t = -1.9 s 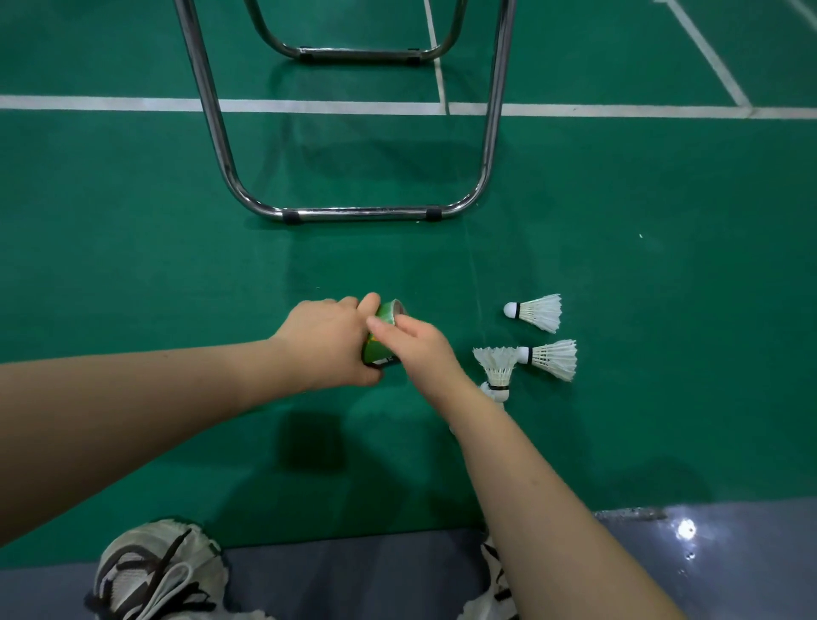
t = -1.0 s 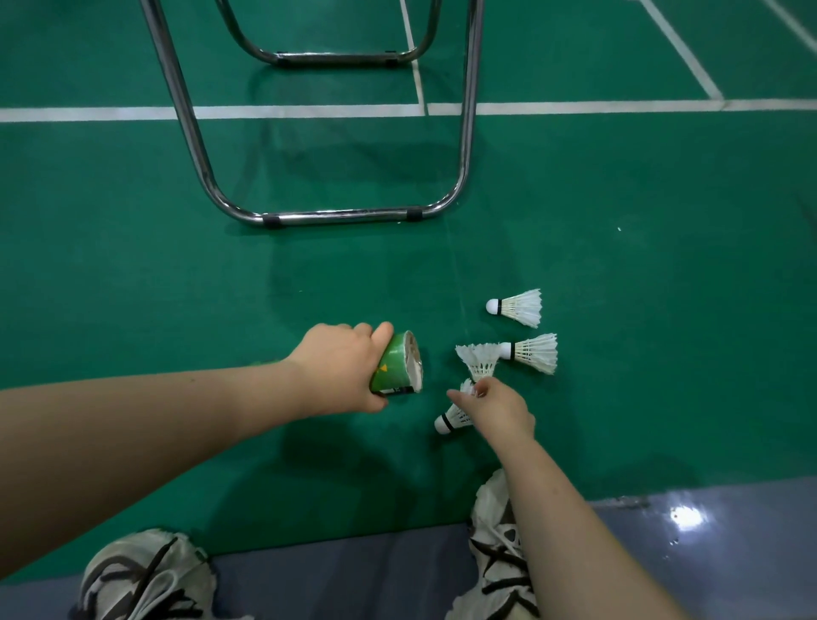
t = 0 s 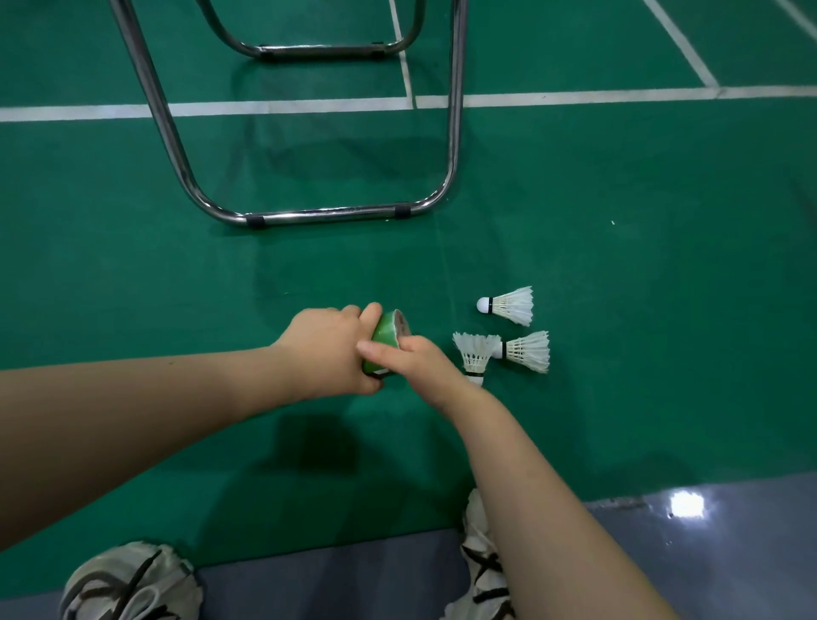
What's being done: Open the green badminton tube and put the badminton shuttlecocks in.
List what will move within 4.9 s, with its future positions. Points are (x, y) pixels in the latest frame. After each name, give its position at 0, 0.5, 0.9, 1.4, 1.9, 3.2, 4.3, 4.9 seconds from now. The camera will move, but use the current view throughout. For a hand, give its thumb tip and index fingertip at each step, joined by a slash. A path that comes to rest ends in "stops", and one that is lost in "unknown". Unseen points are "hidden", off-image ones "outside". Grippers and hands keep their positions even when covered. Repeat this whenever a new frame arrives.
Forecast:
green shuttlecock tube: (384, 335) (401, 352) (401, 348) (321, 367) (308, 376) (344, 324) (362, 342) (366, 342)
white feather shuttlecock: (475, 355) (475, 355) (468, 337) (428, 255) hidden hidden hidden hidden
white feather shuttlecock: (509, 306) (509, 306) (509, 306) (509, 306) (509, 306) (506, 288) hidden hidden
white feather shuttlecock: (525, 350) (525, 350) (525, 350) (525, 350) (525, 350) (525, 350) (525, 350) (541, 304)
left hand: (384, 373)/(368, 321) (398, 377)/(390, 317) (399, 374)/(389, 315) (419, 328)/(394, 271) (444, 304)/(407, 239) (460, 310)/(444, 253) (477, 335)/(468, 275) (483, 336)/(469, 277)
right hand: (358, 346)/(357, 356) (470, 305)/(466, 339) (478, 334)/(476, 335) (453, 239)/(446, 276) (384, 295)/(387, 294) (512, 279)/(513, 297) (503, 265)/(492, 298) (543, 308)/(539, 309)

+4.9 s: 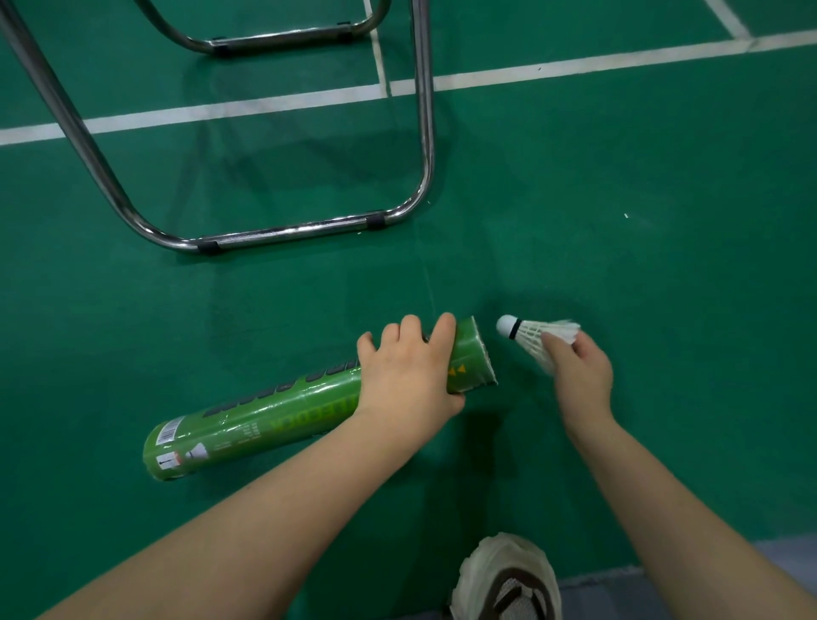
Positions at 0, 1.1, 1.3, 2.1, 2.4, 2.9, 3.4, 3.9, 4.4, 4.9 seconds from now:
green shuttlecock tube: (319, 401) (236, 394) (177, 365) outside outside outside outside outside outside (42, 437)
white round tube lid: hidden hidden outside outside outside outside outside outside outside (75, 191)
left hand: (465, 383)/(445, 309) (404, 356)/(377, 268) (289, 273)/(242, 194) outside outside outside outside outside outside outside
right hand: (541, 337)/(535, 341) (354, 353)/(388, 358) (223, 247)/(248, 262) outside outside outside outside outside unknown

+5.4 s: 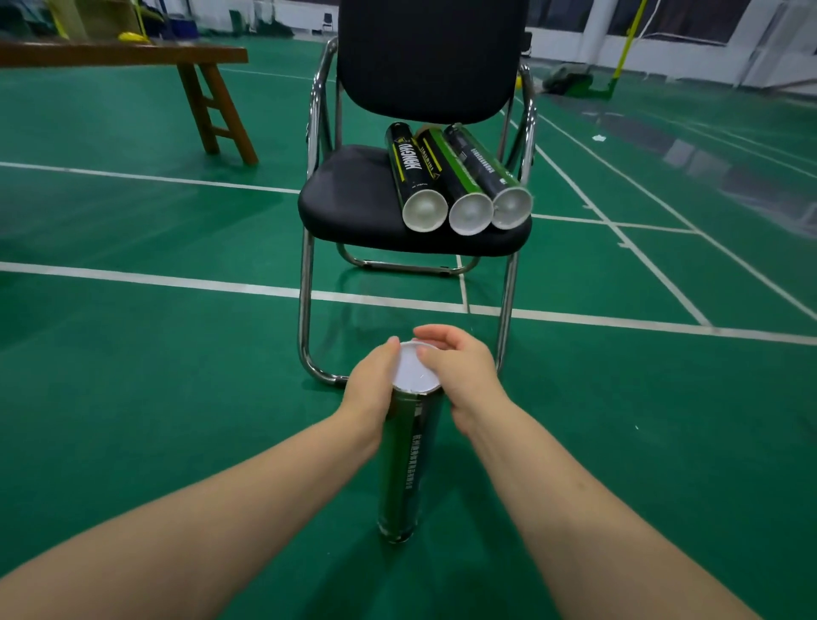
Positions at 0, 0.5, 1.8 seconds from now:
green shuttlecock tube: (406, 450) (413, 478) (365, 136)
white round tube lid: (415, 367) (421, 392) (361, 127)
left hand: (396, 342)/(417, 354) (410, 356)/(423, 383) (376, 122)/(361, 79)
right hand: (419, 355)/(412, 334) (416, 385)/(406, 380) (335, 151)/(337, 71)

